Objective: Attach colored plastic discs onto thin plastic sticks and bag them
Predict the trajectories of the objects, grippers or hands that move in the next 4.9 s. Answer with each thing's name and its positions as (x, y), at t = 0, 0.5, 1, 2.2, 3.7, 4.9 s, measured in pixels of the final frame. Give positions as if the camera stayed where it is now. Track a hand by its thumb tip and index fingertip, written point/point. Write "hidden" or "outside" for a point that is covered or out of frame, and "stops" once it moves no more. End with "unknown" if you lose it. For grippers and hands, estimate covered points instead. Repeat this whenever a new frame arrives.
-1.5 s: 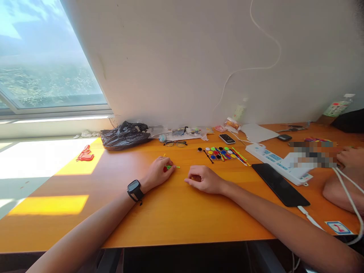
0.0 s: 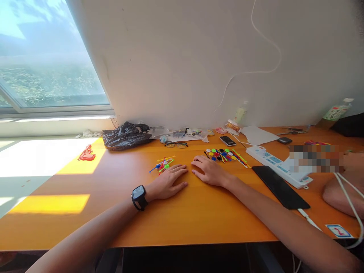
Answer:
black plastic disc: hidden (184, 176) (184, 177) (184, 176) (183, 175) (181, 169)
black plastic stick: hidden hidden hidden (189, 165) (187, 175) (182, 169)
left hand: (187, 185)/(190, 172) (185, 181)/(191, 177) (183, 180)/(189, 177) (187, 180)/(189, 177) (185, 178)/(188, 177) (182, 168)/(178, 169)
right hand: (194, 170)/(191, 168) (191, 171)/(189, 166) (200, 163)/(206, 165) (192, 166)/(190, 165) (189, 177)/(188, 177) (191, 173)/(191, 155)

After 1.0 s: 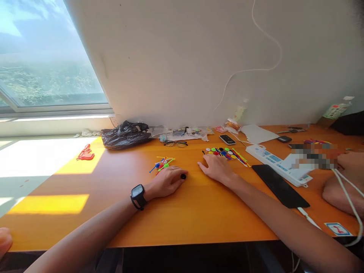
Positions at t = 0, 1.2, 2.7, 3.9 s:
black plastic disc: (183, 176) (184, 175) (182, 174) (180, 167)
black plastic stick: hidden (189, 164) (186, 174) (182, 167)
left hand: (183, 179)/(189, 176) (187, 178)/(189, 176) (185, 177)/(188, 175) (182, 166)/(178, 168)
right hand: (199, 161)/(205, 163) (191, 164)/(190, 164) (188, 176)/(187, 175) (191, 172)/(190, 153)

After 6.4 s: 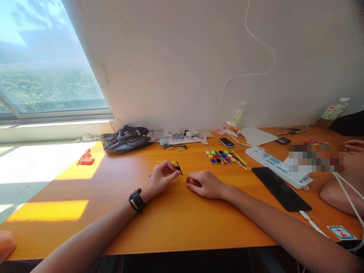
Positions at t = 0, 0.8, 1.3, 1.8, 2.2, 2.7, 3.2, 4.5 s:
black plastic disc: (178, 168) (173, 172) (175, 174) (183, 178) stops
black plastic stick: (180, 168) (176, 175) (178, 177) stops
small clear plastic bag: hidden hidden hidden hidden (189, 135) (185, 124) (178, 134) (166, 153)
left hand: (180, 172)/(175, 169) (178, 180)/(178, 172) (181, 177)/(179, 171) (180, 177)/(180, 172) (180, 177)/(181, 172) (180, 179)/(184, 172) (177, 168)/(172, 162) (166, 159)/(170, 161)
right hand: (190, 185)/(189, 185) (189, 185)/(189, 185) (189, 186)/(188, 184) (191, 160)/(190, 160) (190, 144)/(184, 145) (190, 129)/(188, 128) (176, 127)/(178, 126) (169, 144)/(170, 148)

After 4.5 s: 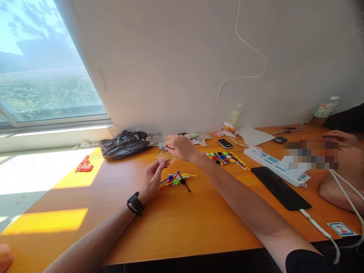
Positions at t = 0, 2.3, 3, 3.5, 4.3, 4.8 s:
small clear plastic bag: (166, 156) (154, 188) (152, 156) (149, 156) (155, 165) (155, 165)
blue disc on blue stick: (170, 179) (170, 179) (170, 179) (167, 171) (161, 157) (153, 171)
left hand: (165, 162)/(170, 164) (168, 182)/(180, 176) (153, 157)/(158, 151) (155, 157)/(148, 147) (164, 164)/(156, 148) (163, 164)/(155, 149)
right hand: (168, 147)/(169, 152) (173, 194)/(165, 176) (170, 151)/(170, 151) (163, 188)/(164, 183) (164, 147)/(162, 148) (173, 171)/(176, 169)

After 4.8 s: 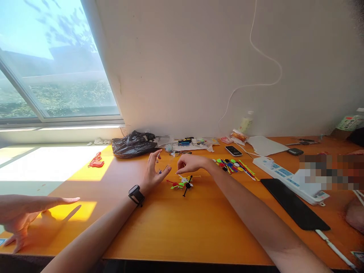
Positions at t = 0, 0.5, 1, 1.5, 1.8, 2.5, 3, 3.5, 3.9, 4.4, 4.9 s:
white disc on white stick: (184, 180) (172, 173) (182, 145) (166, 171) (164, 172) (164, 171) hidden hidden hidden hidden hidden
yellow disc on yellow stick: (190, 177) (190, 177) (190, 177) (190, 177) (190, 177) (186, 159) (173, 164) (163, 171) (161, 170) hidden hidden
red disc on red stick: (175, 184) (175, 184) (175, 184) (175, 184) (175, 184) (175, 184) (175, 184) (175, 184) (175, 184) (175, 185) (179, 164)
left hand: (170, 166)/(163, 151) (171, 174)/(164, 156) (167, 168)/(155, 154) (168, 169)/(159, 156) (167, 169)/(159, 155) (168, 168)/(160, 155) (171, 170)/(163, 155) (172, 170)/(165, 157) (170, 166)/(163, 154) (169, 165)/(162, 154) (168, 164)/(159, 154)
right hand: (179, 174)/(181, 173) (178, 179)/(177, 178) (186, 137)/(183, 135) (172, 165)/(166, 169) (182, 161)/(181, 162) (190, 165)/(193, 163) (179, 161)/(181, 164) (171, 163)/(167, 165) (177, 168)/(179, 169) (179, 191)/(183, 184) (186, 164)/(187, 164)

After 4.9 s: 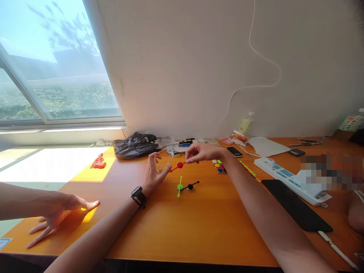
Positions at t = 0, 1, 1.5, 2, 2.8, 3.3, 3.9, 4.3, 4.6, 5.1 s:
green disc on green stick: (180, 187) (180, 187) (180, 187) (180, 187) (180, 187) (179, 187) (177, 154) (166, 162) (165, 169) hidden
small clear plastic bag: (163, 165) (165, 170) (165, 172) (165, 172) (165, 167) (166, 166) (167, 165) (165, 169) (165, 170) hidden
red disc on red stick: (180, 165) (165, 163) (163, 166) (161, 169) (161, 171) (162, 170) (163, 170) (164, 172) (162, 174) hidden
left hand: (169, 165)/(160, 155) (174, 171)/(167, 159) (174, 172)/(168, 158) (174, 174)/(165, 160) (170, 168)/(165, 162) unknown
right hand: (187, 165)/(188, 165) (170, 161)/(168, 166) (169, 165)/(166, 169) (166, 167)/(164, 171) (180, 177)/(179, 176) (184, 187)/(181, 183) (180, 154)/(182, 154) (168, 162)/(167, 165) (170, 164)/(167, 165) (180, 170)/(180, 169)

